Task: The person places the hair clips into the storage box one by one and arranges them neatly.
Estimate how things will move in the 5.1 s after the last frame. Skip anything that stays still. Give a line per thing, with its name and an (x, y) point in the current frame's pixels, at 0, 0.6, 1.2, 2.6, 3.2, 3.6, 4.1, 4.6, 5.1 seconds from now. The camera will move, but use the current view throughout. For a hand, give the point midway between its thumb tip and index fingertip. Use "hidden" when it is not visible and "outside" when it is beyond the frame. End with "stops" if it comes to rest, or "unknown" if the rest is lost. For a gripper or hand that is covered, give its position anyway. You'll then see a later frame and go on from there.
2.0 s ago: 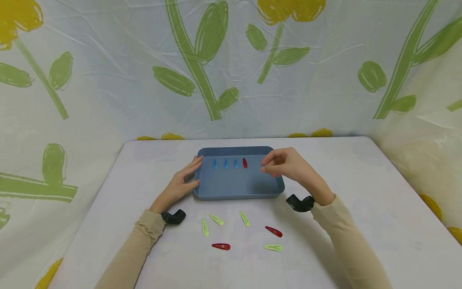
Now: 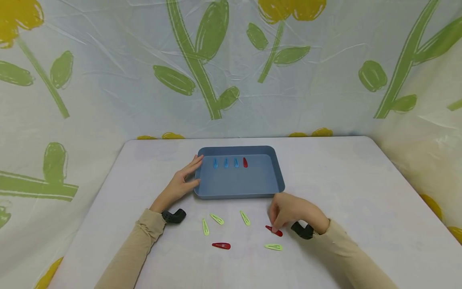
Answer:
red hair clip: (274, 230) (274, 230) (269, 225) (262, 207) (261, 198) (264, 192) (266, 179) (265, 164) (263, 154)
right hand: (276, 231) (276, 232) (272, 229) (265, 208) (264, 200) (267, 194) (269, 181) (268, 164) (264, 154)

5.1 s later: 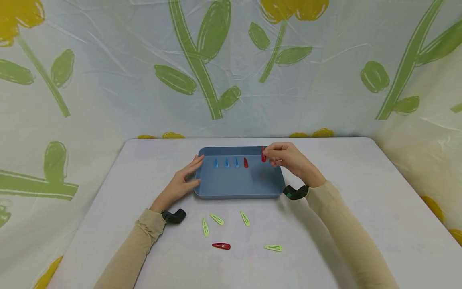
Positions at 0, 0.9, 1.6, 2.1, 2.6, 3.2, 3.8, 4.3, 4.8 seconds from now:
red hair clip: (264, 154) (259, 154) (256, 160) stops
right hand: (265, 155) (260, 153) (255, 158) (255, 162) stops

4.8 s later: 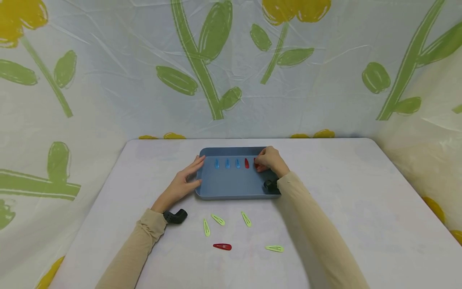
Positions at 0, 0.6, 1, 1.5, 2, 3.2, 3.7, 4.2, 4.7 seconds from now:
right hand: (257, 162) (258, 162) (259, 159) (258, 159) (252, 165) (246, 213) (247, 219) (246, 221) (244, 222)

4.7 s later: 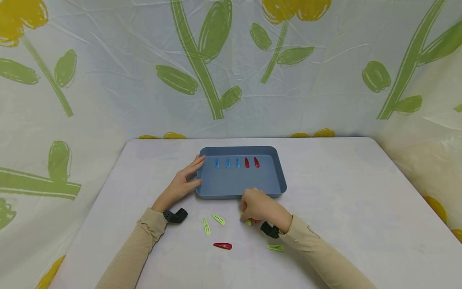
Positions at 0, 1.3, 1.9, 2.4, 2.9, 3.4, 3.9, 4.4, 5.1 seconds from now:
lime green hair clip: (247, 220) (236, 214) (231, 209) (228, 203) (227, 191) (225, 178) (223, 167) (221, 156) (218, 162)
right hand: (244, 221) (236, 216) (231, 212) (228, 206) (228, 193) (226, 180) (225, 168) (222, 157) (219, 161)

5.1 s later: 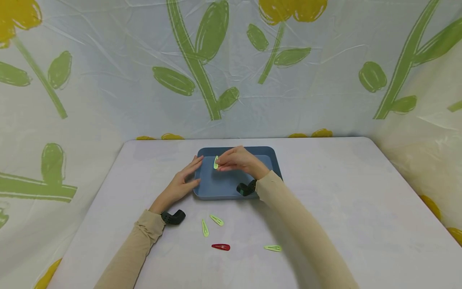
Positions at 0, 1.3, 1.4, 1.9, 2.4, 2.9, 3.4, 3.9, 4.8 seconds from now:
lime green hair clip: (216, 163) (215, 176) stops
right hand: (217, 162) (216, 176) (215, 176) (215, 177) (216, 178) (215, 177) (215, 177) (216, 171) (219, 183)

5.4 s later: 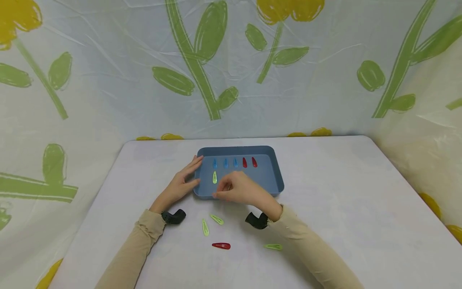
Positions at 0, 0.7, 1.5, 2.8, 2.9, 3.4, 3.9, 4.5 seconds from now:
right hand: (216, 199) (213, 212) (218, 223) (216, 222) (216, 222) (214, 222) (215, 223) (211, 221)

